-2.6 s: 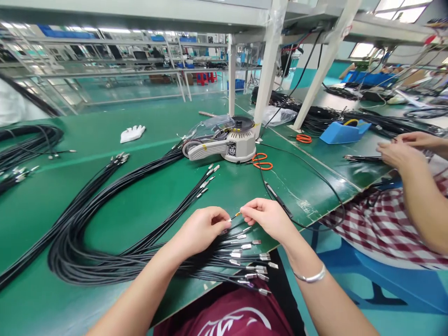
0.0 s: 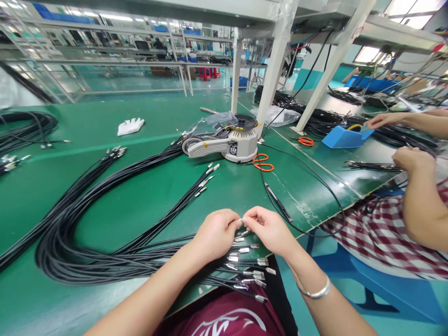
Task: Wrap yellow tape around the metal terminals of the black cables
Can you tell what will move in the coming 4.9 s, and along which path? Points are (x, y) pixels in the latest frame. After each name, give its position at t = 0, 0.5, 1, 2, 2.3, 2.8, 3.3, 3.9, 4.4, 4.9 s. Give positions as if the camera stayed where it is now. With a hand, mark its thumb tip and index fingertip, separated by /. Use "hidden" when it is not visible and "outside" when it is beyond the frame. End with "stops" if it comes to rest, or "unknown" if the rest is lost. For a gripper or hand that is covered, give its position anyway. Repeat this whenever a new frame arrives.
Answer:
black cable with metal terminal: hidden (200, 191) (208, 204) stops
piece of yellow tape: hidden hidden hidden (255, 129) (228, 190) (204, 210) (204, 210) (204, 208) (204, 203) (204, 204)
left hand: (240, 221)/(243, 231) (198, 194)/(200, 196) (202, 208)/(206, 209) (204, 208)/(210, 202) (202, 206)/(206, 200) (197, 212)/(203, 211) (195, 212)/(205, 210) (195, 212)/(204, 205) (200, 208)/(203, 204) (200, 207)/(201, 213)
right hand: (245, 221)/(245, 226) (251, 220)/(246, 222) (213, 200)/(214, 204) (259, 118)/(259, 122) (232, 184)/(227, 187) (204, 218)/(203, 212) (203, 215)/(201, 211) (202, 214)/(201, 210) (204, 208)/(203, 209) (205, 207)/(204, 211)

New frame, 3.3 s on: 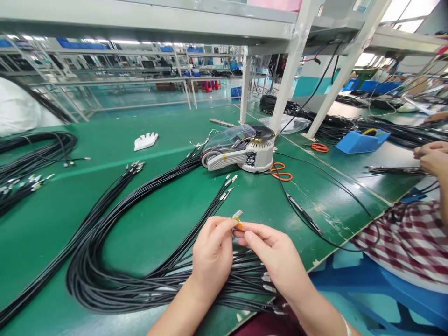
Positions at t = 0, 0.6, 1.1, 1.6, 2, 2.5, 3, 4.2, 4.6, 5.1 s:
black cable with metal terminal: (236, 217) (236, 216) (236, 214) (236, 217) (234, 216) (235, 221) (233, 241) (248, 244) (250, 242) (253, 245)
piece of yellow tape: (239, 225) (239, 223) (236, 217) (236, 218) (233, 218) (234, 224) (233, 242) (253, 241) (253, 240) (256, 243)
left hand: (229, 228)/(239, 225) (229, 227)/(238, 220) (233, 222)/(235, 218) (233, 222)/(233, 228) (232, 219)/(232, 226) (234, 228)/(233, 241) (235, 243)/(231, 254) (246, 248)/(248, 254) (251, 244)/(250, 253) (256, 250)/(252, 258)
right hand: (244, 232)/(236, 226) (242, 230)/(235, 224) (239, 223)/(235, 223) (239, 222)/(236, 225) (237, 221)/(234, 223) (236, 225)/(236, 229) (239, 240)/(235, 243) (258, 238)/(261, 244) stops

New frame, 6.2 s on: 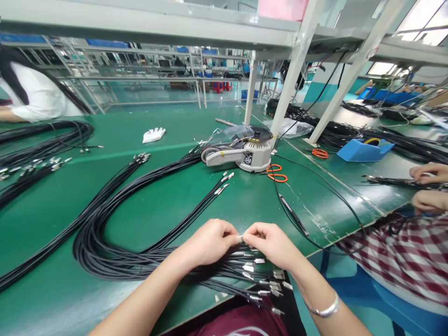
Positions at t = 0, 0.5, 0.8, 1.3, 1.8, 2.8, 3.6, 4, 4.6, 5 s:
black cable with metal terminal: hidden (222, 189) (234, 202) (232, 199) (229, 198) (236, 201) (238, 200) (239, 199) (235, 200) (234, 202)
piece of yellow tape: hidden hidden hidden hidden (247, 143) (236, 204) (236, 204) (238, 203) (233, 202) (232, 203)
left hand: (238, 233)/(238, 242) (220, 193)/(223, 197) (237, 202)/(236, 204) (231, 204)/(232, 203) (226, 203)/(228, 200) (230, 207)/(233, 206) (227, 210)/(239, 207) (228, 210)/(240, 204) (229, 205)/(230, 210) (231, 203)/(230, 213)
right hand: (245, 238)/(245, 244) (258, 216)/(255, 224) (237, 199)/(236, 200) (262, 135)/(257, 147) (252, 138)/(249, 142) (235, 203)/(240, 211) (236, 206)/(239, 212) (237, 206)/(239, 212) (237, 206)/(236, 211) (235, 204)/(234, 208)

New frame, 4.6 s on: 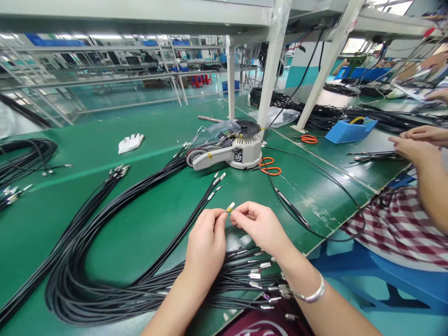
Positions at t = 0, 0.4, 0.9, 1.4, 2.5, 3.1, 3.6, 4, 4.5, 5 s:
black cable with metal terminal: (230, 207) (230, 210) (228, 210) (229, 211) (232, 226) (245, 221) (239, 232) (240, 233) (247, 230) (249, 232)
piece of yellow tape: (229, 210) (227, 212) (227, 212) (227, 212) (232, 226) (246, 221) (246, 229) (248, 230) (251, 230) (252, 232)
left hand: (224, 215)/(227, 219) (226, 213)/(227, 223) (225, 213)/(226, 224) (224, 214)/(226, 226) (232, 227)/(231, 237) (241, 223)/(245, 222) (232, 228)/(238, 224) (236, 241)/(238, 247) (248, 232)/(247, 247) (252, 235)/(248, 253)
right hand: (233, 214)/(233, 219) (231, 214)/(230, 217) (231, 215)/(230, 219) (231, 215)/(230, 220) (238, 228)/(230, 223) (247, 219)/(249, 225) (251, 228)/(252, 234) (251, 227)/(254, 233) (255, 227)/(257, 233) (255, 229)/(258, 236)

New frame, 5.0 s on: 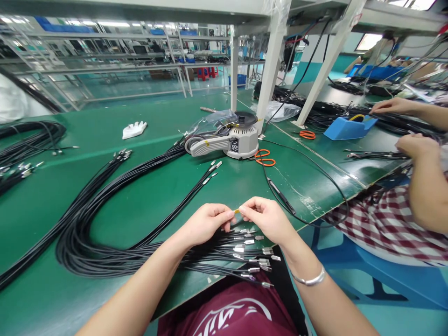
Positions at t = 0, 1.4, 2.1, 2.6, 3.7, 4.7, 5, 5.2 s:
piece of yellow tape: hidden hidden (253, 125) (221, 199) (215, 197) stops
left hand: (236, 213)/(232, 228) (212, 192)/(214, 193) (211, 194)/(211, 193) (211, 199)/(214, 191) (208, 203)/(217, 198) (207, 204)/(216, 193) (208, 202)/(214, 188) (209, 201)/(213, 191)
right hand: (240, 208)/(243, 215) (267, 163)/(265, 168) (257, 112)/(256, 115) (221, 198)/(220, 204) (217, 196)/(213, 198) (218, 194)/(212, 196) stops

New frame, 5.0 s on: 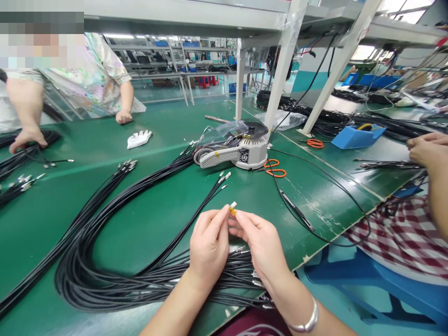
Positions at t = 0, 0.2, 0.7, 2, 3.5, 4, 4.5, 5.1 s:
black cable with metal terminal: (232, 207) (232, 207) (232, 207) (231, 212) (238, 232) (244, 232) stops
piece of yellow tape: (233, 212) (232, 213) (232, 211) (230, 214) (244, 228) (247, 231) stops
left hand: (224, 220)/(232, 206) (225, 219)/(231, 208) (225, 222)/(231, 210) (228, 216)/(228, 223) (233, 238)/(237, 241) (244, 235)/(245, 239) (245, 233)/(242, 238) (247, 232)/(245, 238)
right hand: (237, 212)/(229, 212) (237, 214)/(229, 212) (240, 206)/(234, 211) (232, 218)/(230, 220) (250, 227)/(249, 228) (253, 228)/(252, 233) stops

